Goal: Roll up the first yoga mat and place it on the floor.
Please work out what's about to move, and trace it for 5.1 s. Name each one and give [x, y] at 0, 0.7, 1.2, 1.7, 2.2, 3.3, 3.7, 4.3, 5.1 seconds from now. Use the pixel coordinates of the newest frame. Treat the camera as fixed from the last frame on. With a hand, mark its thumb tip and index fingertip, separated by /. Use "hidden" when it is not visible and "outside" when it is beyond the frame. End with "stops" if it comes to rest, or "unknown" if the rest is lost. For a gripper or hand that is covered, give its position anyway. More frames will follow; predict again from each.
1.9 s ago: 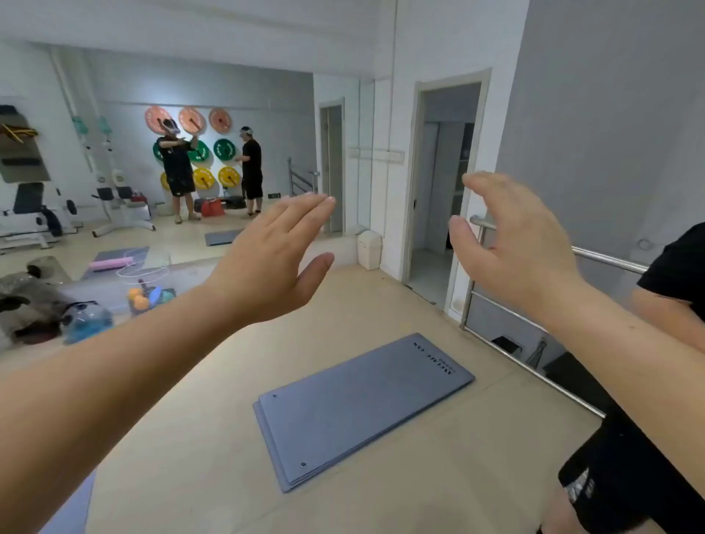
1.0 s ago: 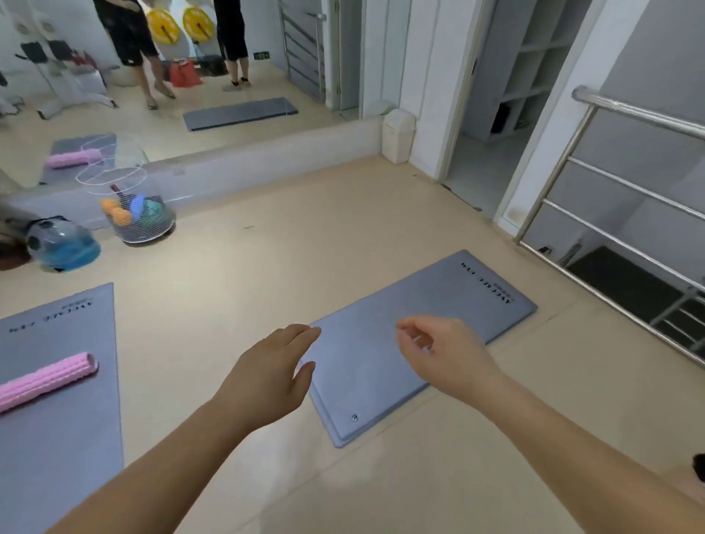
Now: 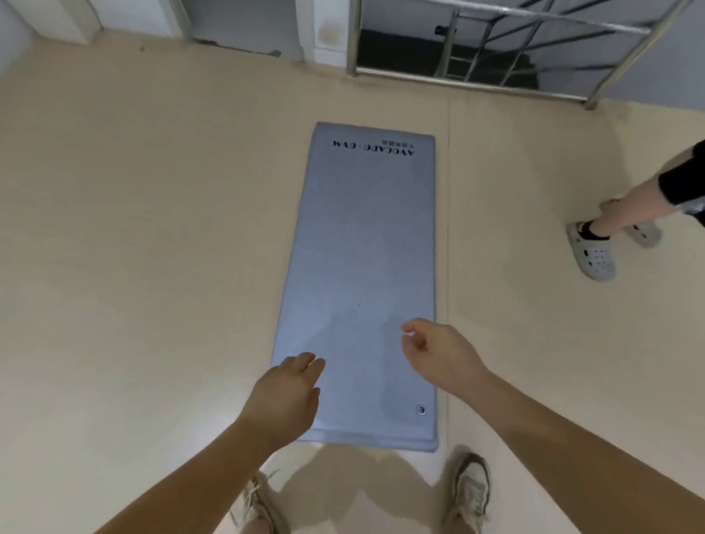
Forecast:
blue-gray yoga mat with black underside: [363, 264] [363, 264] [363, 264] [357, 287] [351, 303] [351, 305] [350, 306] [346, 319] [349, 323]
left hand: [304, 408]/[314, 373] [291, 397]/[300, 381] [290, 423]/[307, 388] [292, 393]/[290, 390] [275, 418]/[272, 422] [296, 404]/[318, 371] [299, 406]/[318, 365] [284, 394]/[308, 378] [299, 390]/[315, 343]
right hand: [403, 336]/[399, 331] [341, 386]/[339, 376] [323, 412]/[330, 399] [338, 417]/[336, 402] [346, 436]/[344, 432] [342, 419]/[343, 373] [343, 409]/[343, 368] [339, 403]/[336, 369] [336, 388]/[334, 339]

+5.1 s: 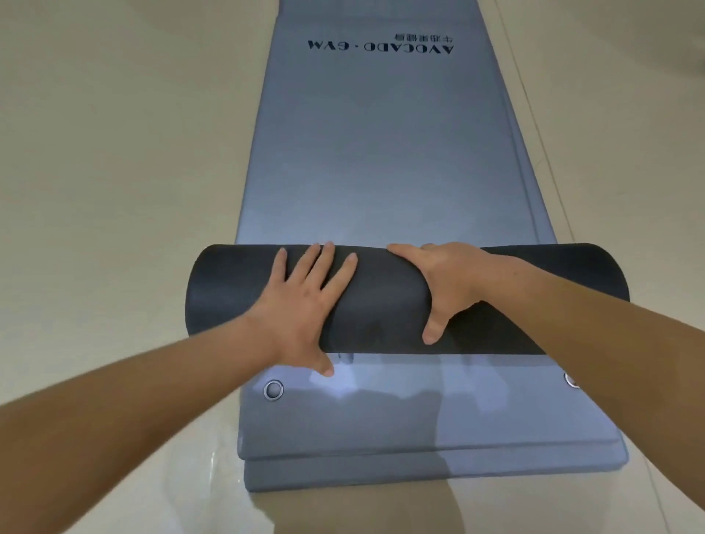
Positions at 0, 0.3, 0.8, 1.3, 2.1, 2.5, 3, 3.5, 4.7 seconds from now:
blue-gray yoga mat with black underside: [386, 259] [380, 259] [383, 314] [379, 290] [378, 291] [368, 265] [374, 275] [365, 300] [375, 310]
left hand: [331, 369]/[349, 254] [329, 342]/[351, 250] [312, 389]/[349, 335] [328, 386]/[347, 265] [317, 337]/[351, 260] [323, 343]/[339, 223] [328, 334]/[346, 262] [313, 325]/[333, 237] [316, 322]/[336, 228]
right hand: [423, 346]/[387, 244] [419, 355]/[401, 238] [453, 411]/[405, 316] [421, 310]/[412, 232] [421, 360]/[400, 268] [393, 311]/[386, 235] [422, 342]/[403, 255] [409, 350]/[373, 262] [423, 346]/[399, 260]

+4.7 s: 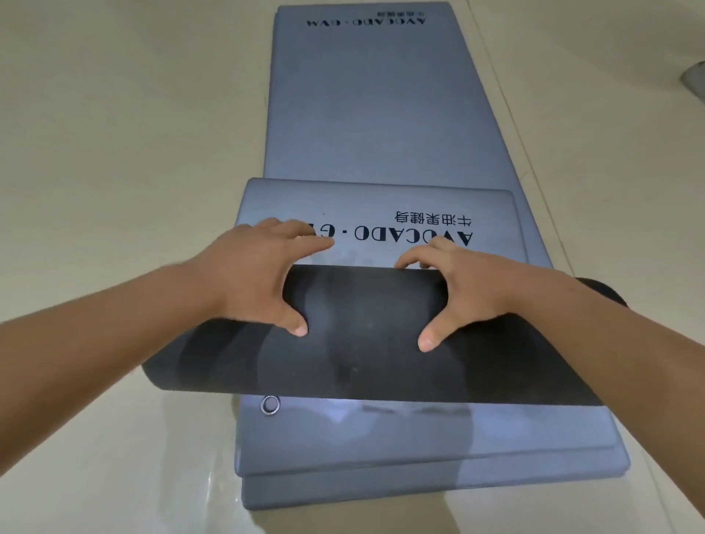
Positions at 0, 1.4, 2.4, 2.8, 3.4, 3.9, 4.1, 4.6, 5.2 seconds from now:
blue-gray yoga mat with black underside: [369, 319] [375, 250] [386, 287] [381, 274] [370, 275] [358, 269] [346, 263] [345, 265] [349, 268]
left hand: [309, 329]/[329, 238] [310, 323]/[316, 223] [293, 308]/[321, 240] [262, 312]/[292, 218] [314, 352]/[296, 278] [306, 342]/[305, 287] [300, 327]/[290, 299] [286, 378]/[286, 341] [305, 388]/[307, 376]
right hand: [414, 351]/[390, 268] [400, 301]/[391, 201] [409, 300]/[435, 222] [393, 308]/[441, 228] [387, 292]/[428, 237] [340, 294]/[389, 217] [318, 332]/[349, 250] [305, 346]/[311, 284] [310, 379]/[327, 296]

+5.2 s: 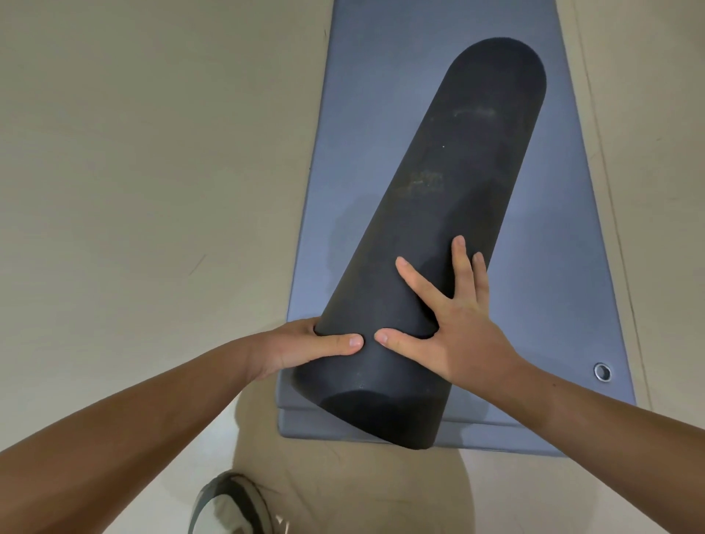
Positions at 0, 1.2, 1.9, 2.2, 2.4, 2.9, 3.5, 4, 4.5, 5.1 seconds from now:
blue-gray yoga mat with black underside: [427, 231] [408, 238] outside outside outside outside outside outside outside outside
left hand: [369, 342]/[361, 331] [340, 381]/[341, 347] outside outside outside outside outside outside outside outside
right hand: [381, 334]/[401, 256] [363, 351]/[382, 262] outside outside outside outside outside outside outside outside

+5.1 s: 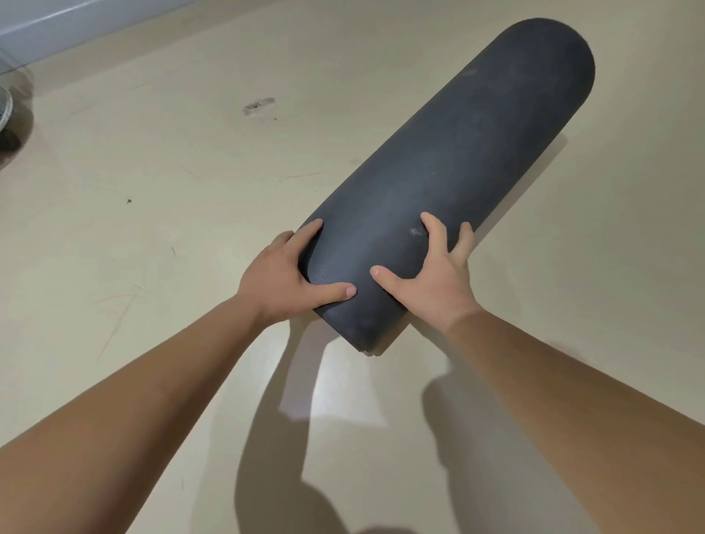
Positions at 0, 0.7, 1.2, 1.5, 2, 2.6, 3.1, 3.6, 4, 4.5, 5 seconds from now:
blue-gray yoga mat with black underside: [441, 176] [433, 180] [442, 181] [436, 175] [426, 171] [418, 164] [422, 166] [412, 164] [412, 163] [435, 173] [444, 175]
left hand: [351, 288]/[321, 217] [345, 272]/[320, 223] [349, 266]/[325, 227] [337, 266]/[329, 238] [328, 269]/[322, 245] [315, 250]/[310, 244] [331, 252]/[321, 223] [320, 239]/[309, 215] [342, 252]/[336, 232] [360, 267]/[327, 214] [387, 312]/[356, 263]
right hand: [374, 272]/[417, 216] [373, 279]/[408, 206] [373, 267]/[402, 207] [363, 272]/[378, 213] [344, 268]/[362, 217] [349, 250]/[363, 201] [374, 255]/[382, 219] [374, 251]/[387, 217] [401, 262]/[409, 226] [426, 289]/[426, 259] [394, 296]/[388, 258]

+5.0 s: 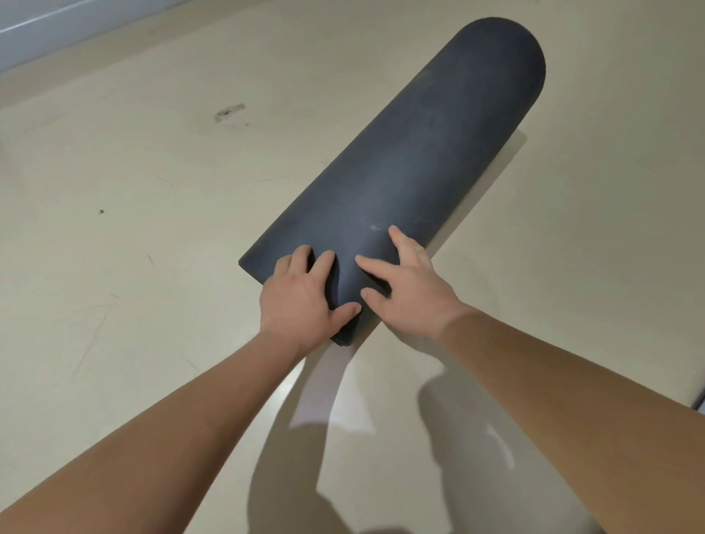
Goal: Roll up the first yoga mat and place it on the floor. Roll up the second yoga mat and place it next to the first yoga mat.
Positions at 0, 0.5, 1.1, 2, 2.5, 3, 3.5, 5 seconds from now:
blue-gray yoga mat with black underside: [402, 171] [395, 176] [381, 170] [389, 171] [462, 212] hidden hidden hidden
left hand: [360, 303]/[328, 259] [343, 287]/[325, 252] [341, 266]/[328, 246] [333, 249]/[315, 223] [621, 497]/[612, 460] outside outside outside
right hand: [365, 288]/[358, 253] [363, 279]/[356, 251] [410, 286]/[407, 269] [405, 290]/[402, 278] [662, 467]/[650, 461] outside outside outside

